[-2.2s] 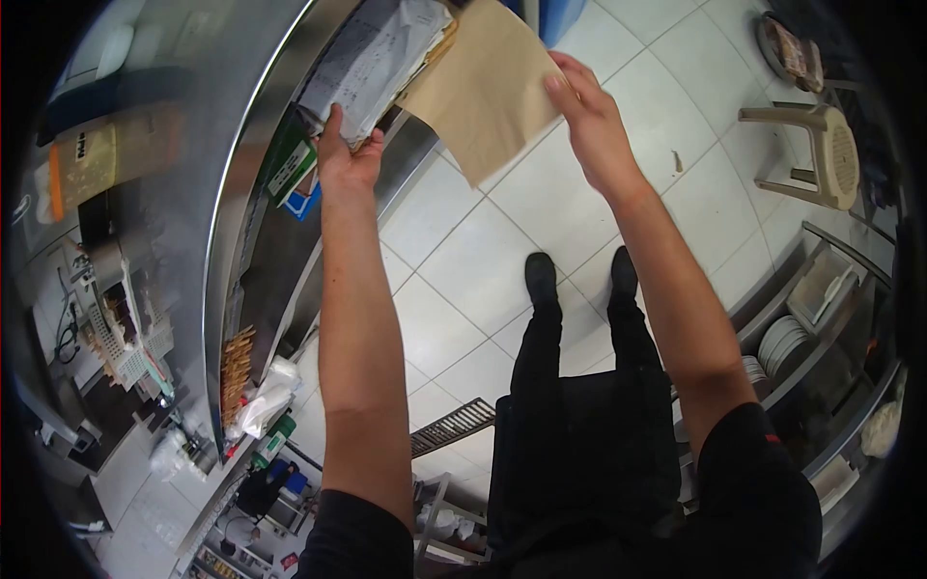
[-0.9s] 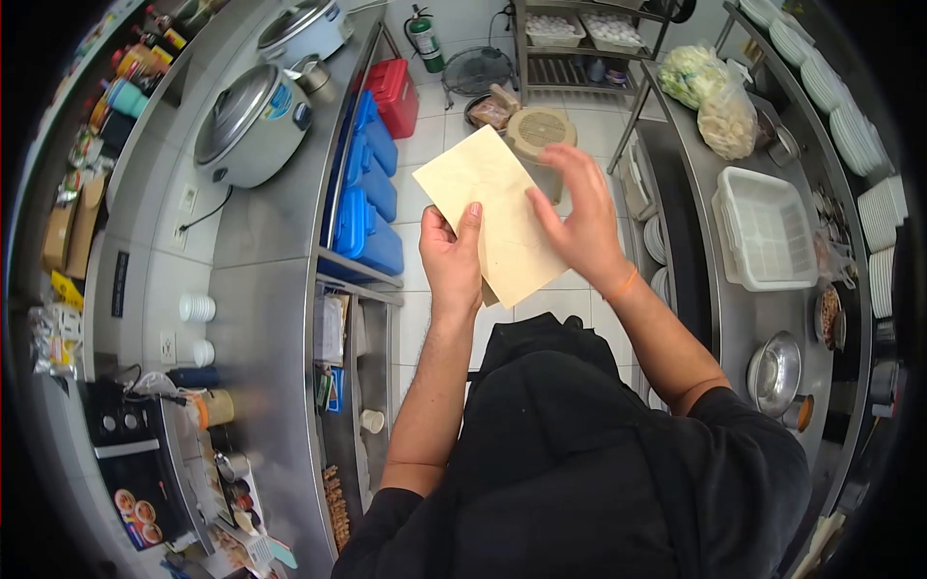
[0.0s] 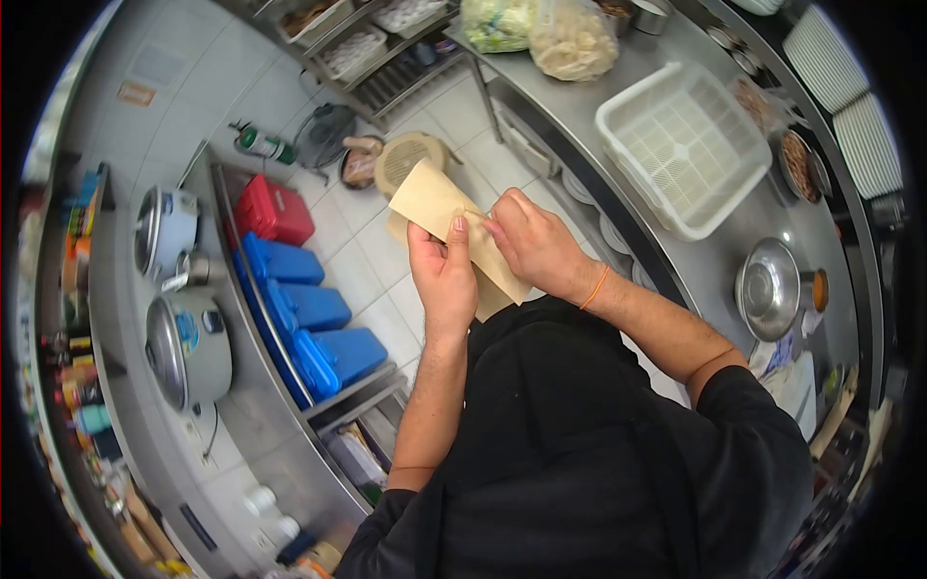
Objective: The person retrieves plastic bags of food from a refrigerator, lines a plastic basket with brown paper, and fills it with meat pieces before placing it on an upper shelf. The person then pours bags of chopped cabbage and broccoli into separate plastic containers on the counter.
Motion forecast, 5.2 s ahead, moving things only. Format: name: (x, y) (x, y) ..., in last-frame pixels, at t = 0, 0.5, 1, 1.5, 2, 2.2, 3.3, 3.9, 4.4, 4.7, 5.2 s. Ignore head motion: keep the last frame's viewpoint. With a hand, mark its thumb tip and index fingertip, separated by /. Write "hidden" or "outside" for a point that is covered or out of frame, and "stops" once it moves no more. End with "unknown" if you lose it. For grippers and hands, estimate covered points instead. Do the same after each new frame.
brown paper bag: (452, 229) (378, 163) (360, 174) (378, 194) (391, 165) (422, 154) (451, 165) (419, 140) (422, 139) (436, 131) (414, 143)
left hand: (459, 218)/(446, 201) (375, 155)/(388, 152) (352, 156)/(367, 150) (374, 184)/(386, 185) (380, 151)/(397, 142) (414, 152)/(432, 142) (437, 179)/(462, 168) (418, 138)/(437, 135) (407, 126)/(434, 120) (441, 178)/(458, 165) (394, 184)/(416, 163)
right hand: (490, 226)/(502, 220) (395, 168)/(405, 161) (379, 156)/(384, 173) (399, 176)/(408, 196) (414, 149)/(428, 172) (433, 163)/(442, 176) (478, 144)/(470, 164) (432, 127)/(448, 149) (519, 96)/(490, 114) (518, 94)/(511, 130) (508, 106)/(487, 124)

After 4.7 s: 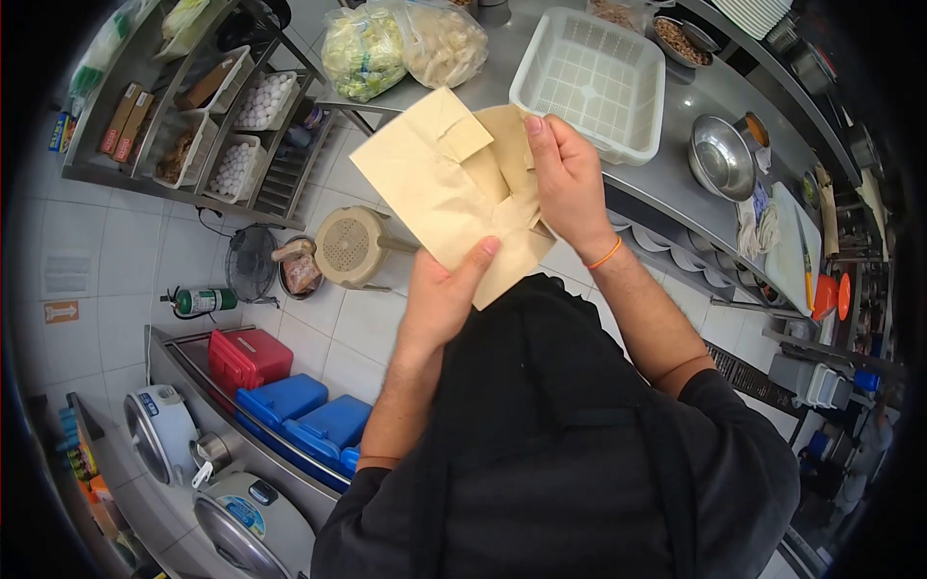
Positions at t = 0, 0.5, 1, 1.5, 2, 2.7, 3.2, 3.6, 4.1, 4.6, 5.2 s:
brown paper bag: (456, 195) (434, 219) (402, 228) (366, 294) (382, 292) (402, 287) (403, 283) (382, 272) (395, 220) (409, 222) (420, 228)
left hand: (493, 242)/(493, 220) (448, 274)/(449, 239) (394, 263)/(392, 234) (382, 303)/(381, 258) (363, 275)/(376, 255) (373, 273)/(390, 262) (377, 258)/(386, 240) (347, 235)/(345, 218) (433, 244)/(417, 247) (424, 239)/(417, 256) (406, 250)/(396, 264)
right hand: (532, 121)/(533, 159) (514, 136)/(496, 164) (439, 248)/(410, 231) (402, 270)/(368, 242) (393, 249)/(393, 239) (408, 203)/(427, 201) (393, 235)/(395, 189) (422, 224)/(435, 209) (430, 202)/(445, 216) (440, 195)/(454, 212) (454, 184)/(450, 201)

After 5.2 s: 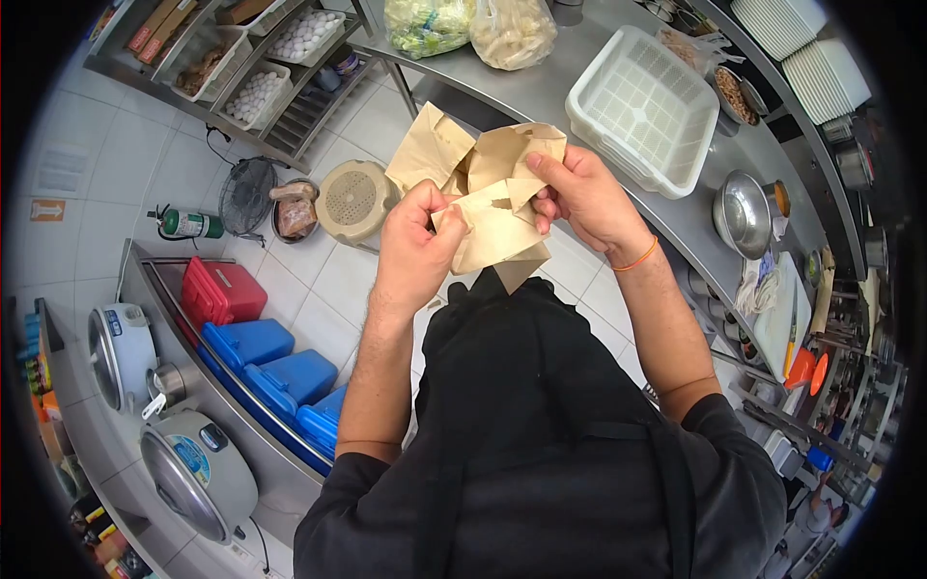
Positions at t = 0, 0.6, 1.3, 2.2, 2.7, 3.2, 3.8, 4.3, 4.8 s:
brown paper bag: (481, 191) (482, 198) (481, 210) (504, 198) (521, 218) (527, 227) (555, 227) (503, 248) (521, 251)
left hand: (457, 210)/(444, 223) (518, 255)/(514, 247) (516, 247)/(507, 250) (457, 220)/(449, 183) (464, 191)/(450, 149) (439, 206)/(453, 204) (471, 237)/(483, 199) (440, 211)/(450, 227) (475, 215)/(484, 207)
right hand: (532, 155)/(519, 171) (534, 157)/(531, 180) (521, 210)/(539, 218) (569, 180)/(535, 175) (582, 205)/(546, 192) (596, 182)/(605, 167) (515, 206)/(514, 197) (501, 239)/(513, 199) (498, 238)/(484, 235)

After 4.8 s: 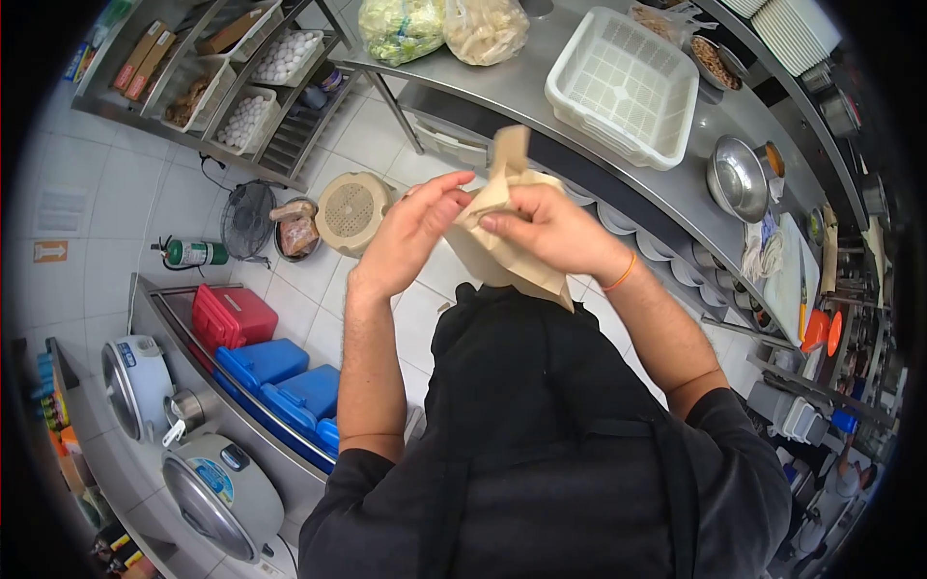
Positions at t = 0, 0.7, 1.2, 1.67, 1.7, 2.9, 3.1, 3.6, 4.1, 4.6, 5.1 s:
brown paper bag: (510, 232) (420, 203) (441, 134) (445, 136) (445, 134) (430, 83) (413, 128) (464, 102) (621, 62) (667, 48) (649, 51)
left hand: (459, 201)/(469, 195) (357, 151)/(377, 123) (340, 106)/(352, 94) (333, 91)/(347, 82) (331, 91)/(346, 81) (287, 130)/(289, 112) (281, 162)/(285, 140) (351, 153)/(363, 136) (530, 61)/(533, 69) (605, 27)/(591, 34) (598, 30)/(587, 29)
right hand: (485, 221)/(472, 221) (549, 185)/(489, 154) (532, 219)/(520, 186) (580, 127)/(591, 107) (583, 120)/(591, 98) (601, 57)/(595, 50) (568, 71)/(552, 56) (607, 68)/(606, 69) (732, 33)/(728, 39) (717, 27)/(721, 27) (692, 33)/(703, 27)

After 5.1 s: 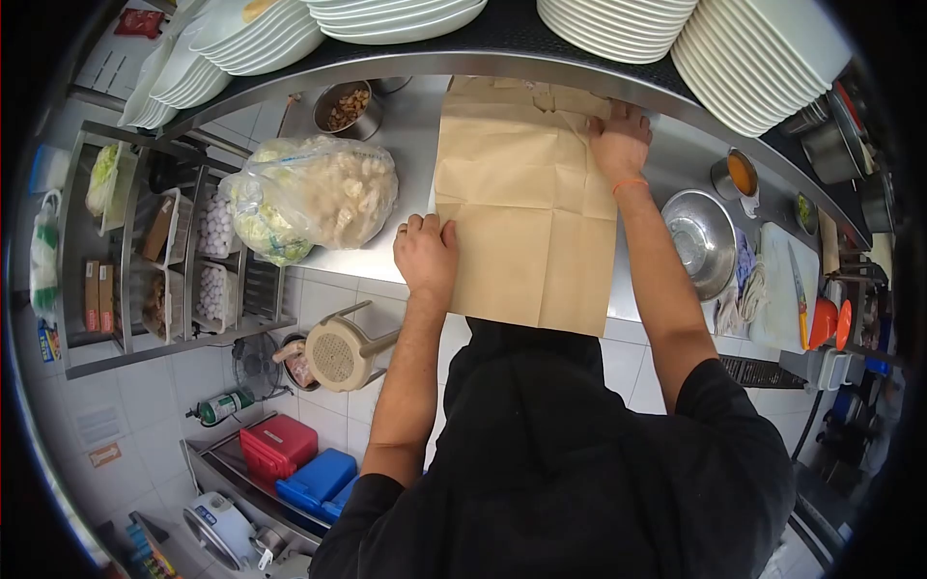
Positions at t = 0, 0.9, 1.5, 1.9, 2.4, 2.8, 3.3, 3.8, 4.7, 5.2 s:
brown paper bag: (527, 210) (520, 205) (522, 214) (517, 195) (514, 182) (525, 205) (523, 197) (524, 204) (521, 206) (530, 208)
left hand: (450, 224)/(435, 231) (506, 146)/(503, 127) (522, 151)/(512, 133) (499, 271)/(489, 240) (504, 261)/(492, 245) (485, 321)/(489, 291) (522, 227)/(521, 229) (515, 192)/(514, 192) (508, 265)/(498, 255) (494, 283)/(494, 266)
right hand: (592, 115)/(607, 94) (534, 150)/(544, 128) (555, 133)/(568, 128) (532, 269)/(551, 248) (516, 256)/(538, 242) (533, 325)/(554, 313) (536, 233)/(533, 244) (558, 209)/(569, 205) (543, 250)/(550, 251) (571, 290)/(573, 284)

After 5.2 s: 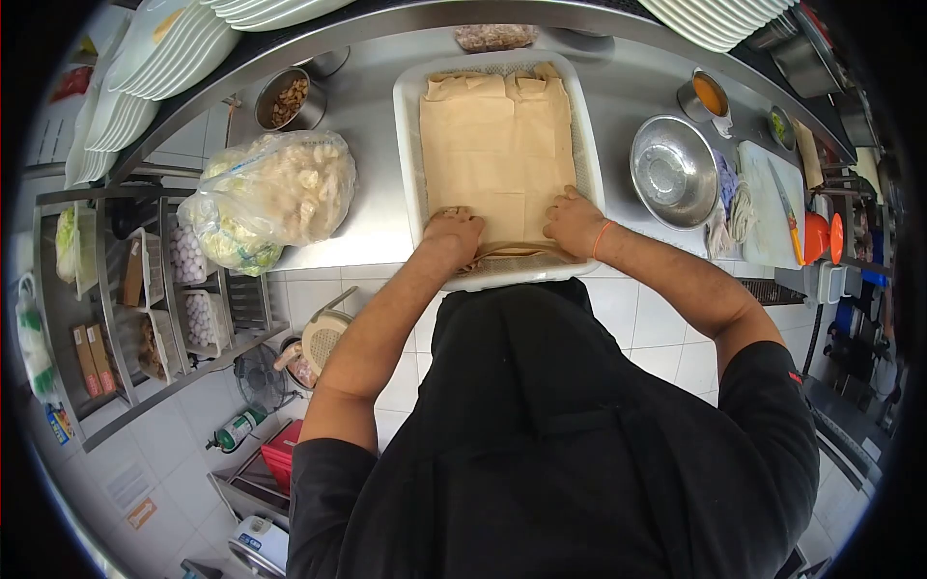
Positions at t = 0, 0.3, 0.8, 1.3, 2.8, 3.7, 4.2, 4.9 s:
brown paper bag: (498, 162) (507, 165) (517, 167) (496, 180) stops
clear plastic bag of pale meat pieces: (294, 187) (294, 187) (294, 187) (294, 187) (347, 257) (491, 165) (481, 171) (472, 160)
left hand: (475, 247)/(471, 230) (487, 254)/(475, 242) (483, 296)/(491, 259) (484, 308)/(487, 293) (119, 332)/(153, 332) (429, 165)/(416, 136) (448, 240)/(455, 211) (402, 174)/(394, 166)
right hand: (558, 241)/(559, 234) (554, 261)/(571, 248) (590, 274)/(583, 258) (593, 300)/(579, 272) (345, 290)/(332, 252) (526, 154)/(557, 136) (491, 119)/(509, 111) (408, 5)/(462, 27)

